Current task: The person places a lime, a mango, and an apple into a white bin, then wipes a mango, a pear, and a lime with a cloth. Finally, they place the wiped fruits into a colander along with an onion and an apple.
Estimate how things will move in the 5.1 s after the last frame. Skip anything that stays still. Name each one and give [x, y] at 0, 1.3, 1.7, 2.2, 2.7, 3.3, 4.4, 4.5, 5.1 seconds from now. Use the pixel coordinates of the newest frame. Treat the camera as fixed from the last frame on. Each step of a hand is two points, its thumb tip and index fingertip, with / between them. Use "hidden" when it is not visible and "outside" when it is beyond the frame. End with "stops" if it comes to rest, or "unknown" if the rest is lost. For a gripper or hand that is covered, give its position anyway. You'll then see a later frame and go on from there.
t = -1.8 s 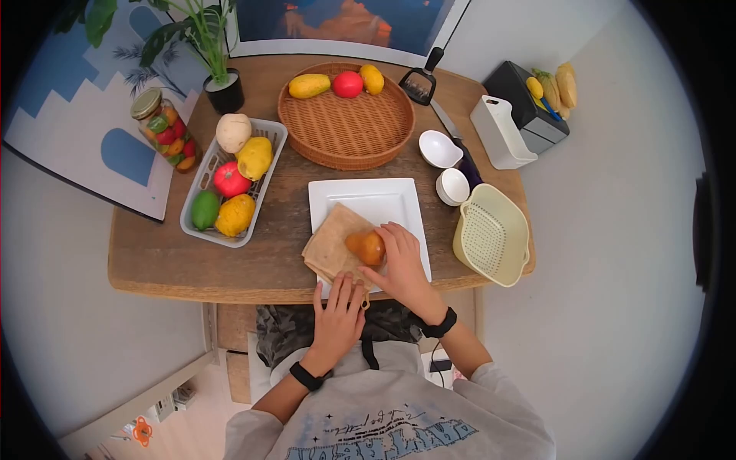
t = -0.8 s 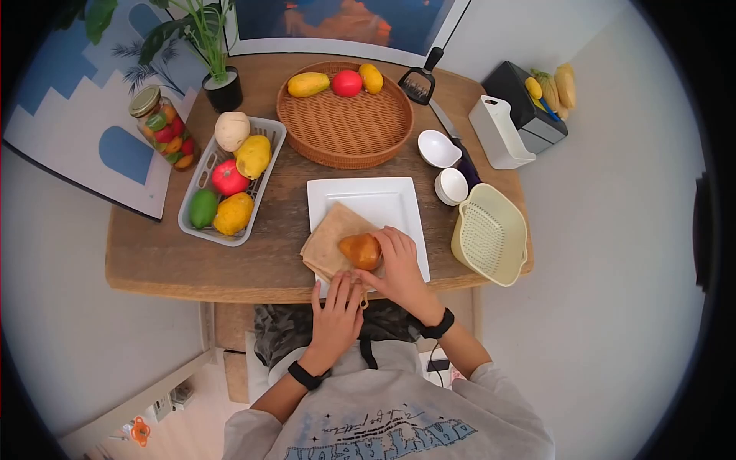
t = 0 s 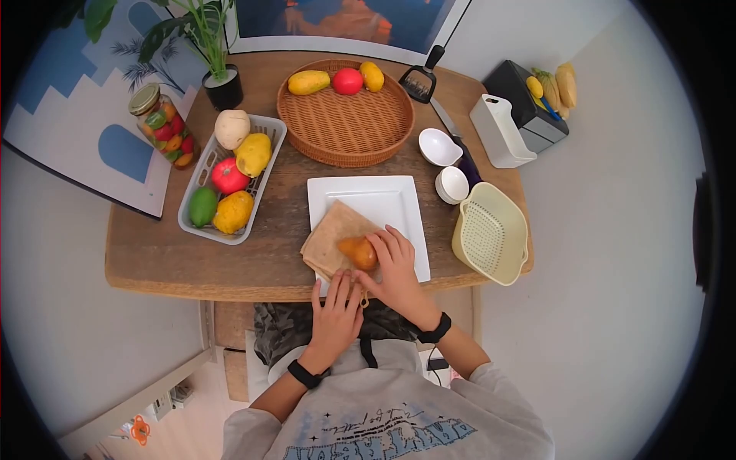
brown pear: [359, 252] [360, 252] [370, 254] [373, 256] stops
right hand: [358, 271]/[369, 236] [359, 267]/[373, 236] [370, 271]/[387, 241] [373, 273]/[390, 242] [371, 268]/[390, 238] [373, 276]/[397, 240] [366, 299]/[369, 282] [364, 299]/[365, 281] [363, 294]/[362, 277]

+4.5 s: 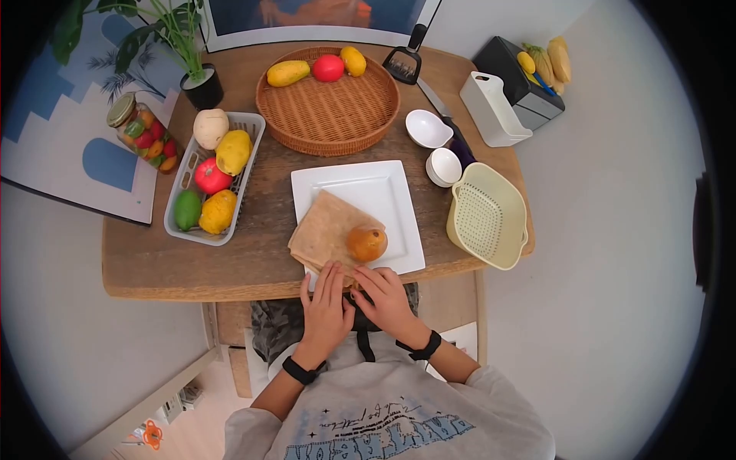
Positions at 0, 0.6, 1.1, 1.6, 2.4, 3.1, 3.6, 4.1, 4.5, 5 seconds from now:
brown pear: [367, 243] [367, 243] [367, 243] [367, 243] [357, 248] [359, 228] [368, 213] [362, 231] [352, 237] [346, 245]
right hand: [355, 292]/[355, 274] [355, 286]/[352, 269] [357, 286]/[355, 274] [371, 283]/[375, 273] [354, 270]/[371, 232] [355, 247]/[373, 213] [363, 232]/[384, 201] [357, 250]/[382, 209] [351, 257]/[362, 220] [350, 263]/[352, 228]

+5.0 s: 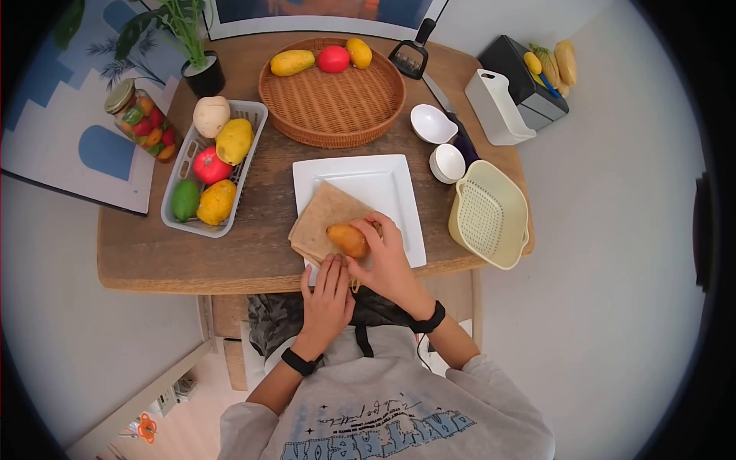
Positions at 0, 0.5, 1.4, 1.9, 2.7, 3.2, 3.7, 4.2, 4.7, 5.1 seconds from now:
brown pear: [348, 239] [347, 223] [352, 226] [350, 229] [355, 221] [356, 225] stops
right hand: [351, 258]/[355, 222] [347, 247]/[362, 205] [348, 244]/[364, 210] [345, 249]/[365, 211] [349, 241]/[368, 204] [353, 241]/[372, 208] [357, 241]/[371, 210] unknown

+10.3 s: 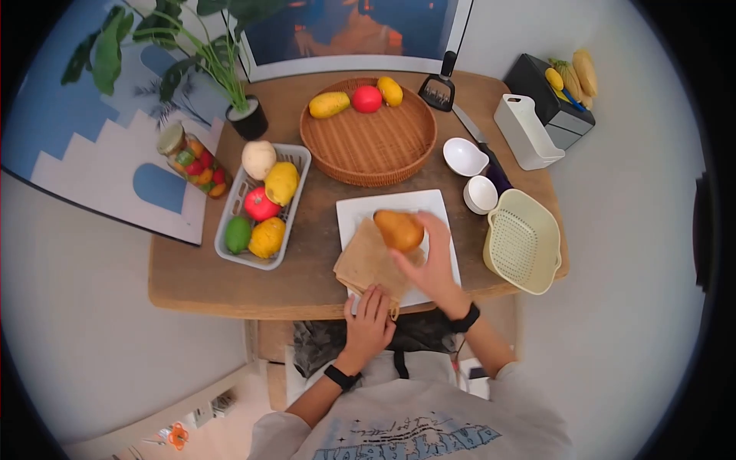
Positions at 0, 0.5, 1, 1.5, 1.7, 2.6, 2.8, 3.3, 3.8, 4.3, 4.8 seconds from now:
brown pear: [399, 230] [346, 113] stops
green lime: [237, 233] [237, 233] [237, 233] [235, 231] [235, 231] [394, 258] [397, 260] [399, 263] stops
left hand: [387, 319]/[386, 294] [389, 322]/[382, 292] [243, 240]/[224, 219] [247, 236]/[222, 222] [247, 235]/[222, 219] [396, 273]/[386, 245] [397, 276]/[390, 245] [399, 278]/[390, 250] stops
right hand: [393, 251]/[416, 214] [403, 238]/[422, 210] [406, 263]/[422, 241] [407, 266]/[422, 247] [407, 266]/[422, 247] [401, 273]/[409, 245] [398, 276]/[408, 245] [399, 271]/[413, 249] stops

